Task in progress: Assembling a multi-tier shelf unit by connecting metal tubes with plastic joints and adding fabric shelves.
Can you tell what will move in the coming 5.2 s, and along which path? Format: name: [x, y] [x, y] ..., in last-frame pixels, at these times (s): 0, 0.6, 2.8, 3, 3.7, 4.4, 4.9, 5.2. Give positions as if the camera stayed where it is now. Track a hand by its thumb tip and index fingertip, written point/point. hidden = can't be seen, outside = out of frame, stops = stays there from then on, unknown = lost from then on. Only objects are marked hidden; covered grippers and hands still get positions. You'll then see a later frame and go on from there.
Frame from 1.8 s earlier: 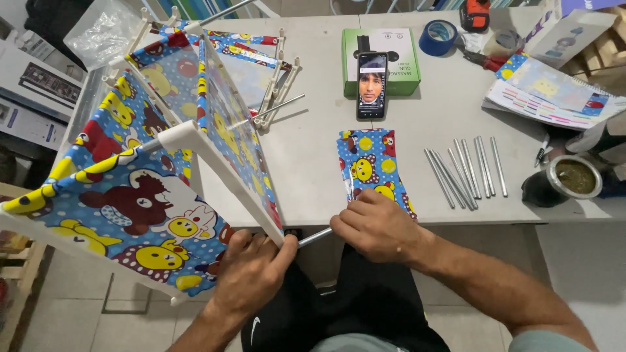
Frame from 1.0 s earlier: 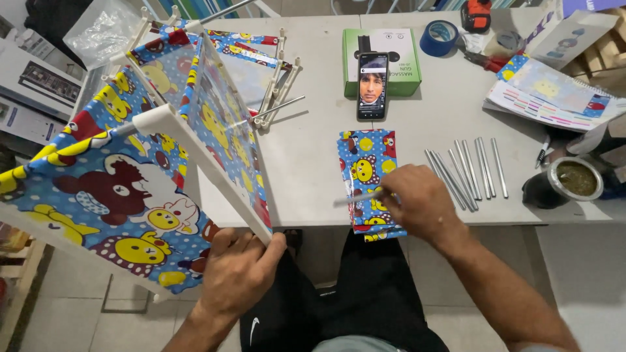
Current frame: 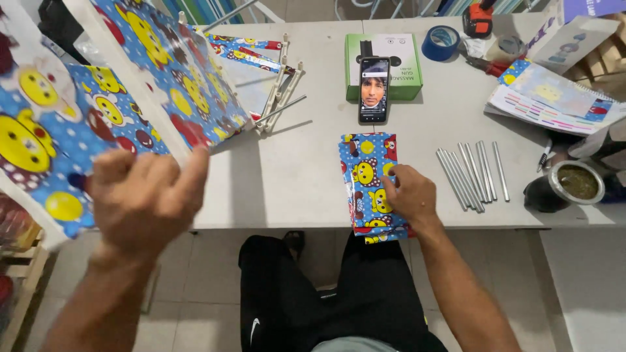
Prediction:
cartoon-print fabric shelf unit: [103, 108] [141, 170] [181, 148] [186, 155] [180, 163] [163, 178] [165, 166] [156, 172]
short metal tube: [227, 15] [306, 261] [280, 242] [286, 248] [304, 258] [313, 274] [311, 282] [316, 270]
short metal tube: [281, 109] [286, 169] [299, 204] [298, 202] [306, 202] [303, 198] [309, 198] [303, 198]
cartoon-print fabric shelf panel: [176, 78] [202, 155] [251, 134] [250, 129] [250, 141] [226, 137] [250, 136] [235, 133]
left hand: [191, 149]/[200, 159] [153, 152]/[134, 132] outside [283, 264]/[273, 227] [289, 274]/[285, 254] [296, 291]/[293, 271] [291, 285]/[295, 268] [292, 281]/[289, 270]
right hand: [382, 177]/[390, 176] [302, 251]/[305, 235] [298, 250]/[315, 245] [301, 255]/[326, 250] [320, 269]/[336, 258] [319, 283]/[336, 271] [311, 277]/[347, 282] [318, 277]/[338, 266]

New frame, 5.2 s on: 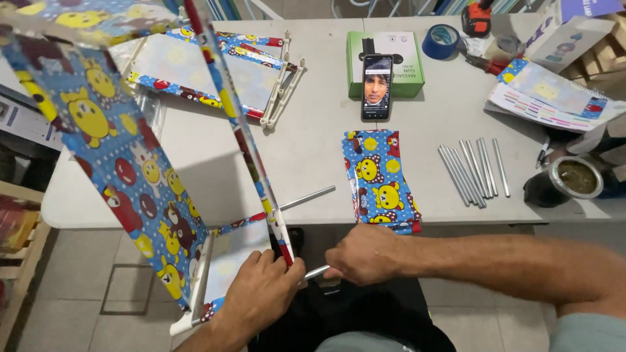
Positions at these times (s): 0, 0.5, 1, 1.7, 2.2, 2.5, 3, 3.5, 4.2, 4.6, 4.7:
cartoon-print fabric shelf unit: [161, 171] [142, 172] [158, 165] [160, 138] [152, 133] [152, 162] [176, 188] [171, 186] [161, 181] stops
short metal tube: [328, 268] [382, 176] [457, 183] stops
short metal tube: [308, 198] [300, 196] [320, 206] [298, 240] [316, 220] [325, 238] [333, 267] [338, 265] [343, 262] stops
cartoon-print fabric shelf panel: [241, 132] [196, 124] [215, 136] [245, 136] [248, 116] [254, 137] [261, 158] [258, 155] [256, 149] stops
left hand: [298, 279]/[295, 269] [278, 268]/[271, 259] [275, 255]/[267, 257] [224, 193]/[249, 199] [278, 216]/[285, 212] [283, 247]/[299, 235] [305, 283]/[311, 270] [304, 284]/[314, 269] [309, 281]/[314, 268] stops
right hand: [325, 276]/[344, 264] [384, 180]/[390, 193] [370, 204]/[372, 183] [301, 246]/[320, 237] [316, 226]/[340, 216] [329, 246]/[347, 236] [347, 264]/[343, 257] [339, 270]/[350, 256] [345, 250]/[353, 243] [349, 260]/[357, 247] [349, 259]/[358, 247]

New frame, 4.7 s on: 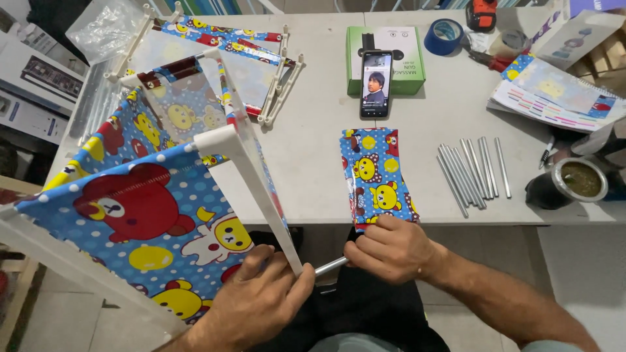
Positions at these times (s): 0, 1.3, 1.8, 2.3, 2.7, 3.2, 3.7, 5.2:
cartoon-print fabric shelf unit: [147, 181] [160, 187] [166, 188] [160, 190] [156, 192] [155, 187] [150, 179] [119, 202]
short metal tube: [337, 263] [336, 274] [338, 272] [340, 268] [337, 269] [342, 264] [439, 177] [455, 205]
cartoon-print fabric shelf panel: [247, 145] [252, 128] [254, 125] [252, 143] [248, 144] [250, 144] [247, 140] [257, 168]
left hand: [302, 282]/[308, 271] [303, 292]/[305, 276] [303, 291]/[307, 275] [303, 289]/[308, 273] [300, 289]/[308, 274] [299, 289]/[304, 274] [289, 280]/[299, 266] [240, 338]/[250, 288]
right hand: [342, 260]/[352, 247] [341, 277]/[363, 274] [343, 276]/[360, 277] [348, 269]/[359, 264] [343, 273]/[356, 265] [359, 258]/[362, 254] [440, 187]/[451, 185] outside/[220, 281]

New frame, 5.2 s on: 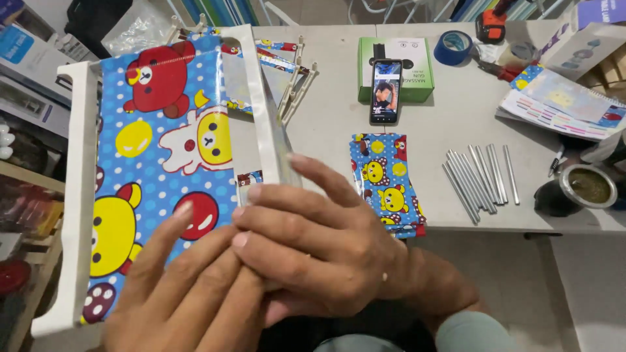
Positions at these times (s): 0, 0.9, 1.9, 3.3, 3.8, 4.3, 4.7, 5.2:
cartoon-print fabric shelf unit: [166, 166] [173, 187] [194, 278] [194, 224] [214, 234] [212, 229] [222, 234] [195, 203]
cartoon-print fabric shelf panel: [279, 147] [297, 177] [291, 261] [275, 188] [288, 208] [287, 210] [293, 207] [295, 224]
left hand: [260, 287]/[267, 254] [237, 319]/[222, 314] [213, 219]/[217, 204] [261, 310]/[258, 315] unknown
right hand: [264, 324]/[243, 243] [230, 311]/[252, 306] [270, 272]/[270, 188] [271, 320]/[290, 320] outside/[308, 350] [307, 299]/[308, 244] [317, 306]/[310, 264] [292, 266]/[319, 182]

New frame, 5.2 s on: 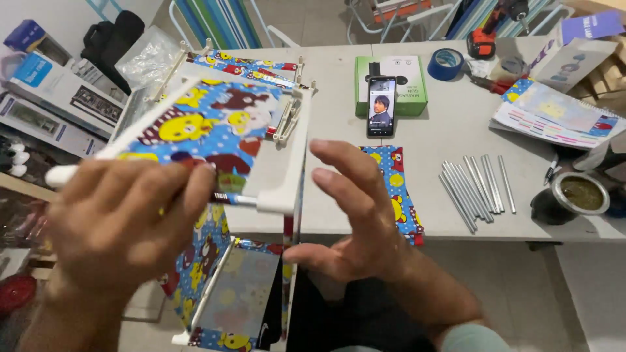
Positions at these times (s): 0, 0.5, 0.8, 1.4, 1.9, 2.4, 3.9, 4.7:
cartoon-print fabric shelf unit: [201, 205] [165, 152] [183, 163] [182, 180] [197, 270] [150, 215] [92, 264] [140, 214]
cartoon-print fabric shelf panel: [293, 225] [291, 139] [297, 158] [297, 205] [297, 276] [254, 158] [283, 185] [307, 171]
left hand: [211, 166]/[206, 171] [180, 285]/[168, 244] [213, 249]/[205, 264] [222, 278]/[224, 275] [181, 166]/[173, 156] [178, 248]/[176, 256] outside [293, 306]/[272, 328]
right hand: [289, 263]/[313, 183] [197, 312]/[232, 257] [217, 265]/[252, 256] [265, 155]/[256, 95] [194, 164]/[195, 173] [197, 262]/[202, 261] outside [300, 324]/[339, 308]

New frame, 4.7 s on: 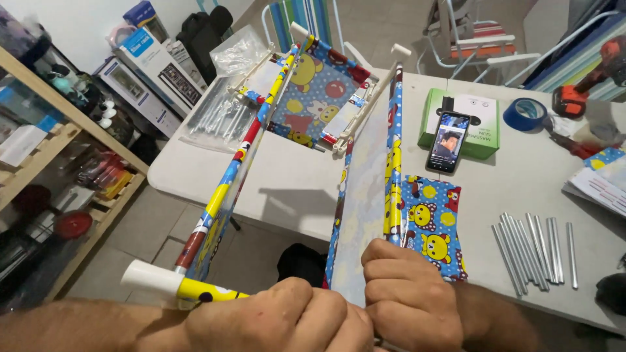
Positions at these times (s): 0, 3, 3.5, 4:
cartoon-print fabric shelf unit: [240, 186] hidden hidden [262, 180]
cartoon-print fabric shelf panel: [370, 186] [289, 66] stops
right hand: [362, 325]/[393, 323] [358, 224]/[364, 214] [348, 236]/[342, 221] [304, 178]/[304, 167]

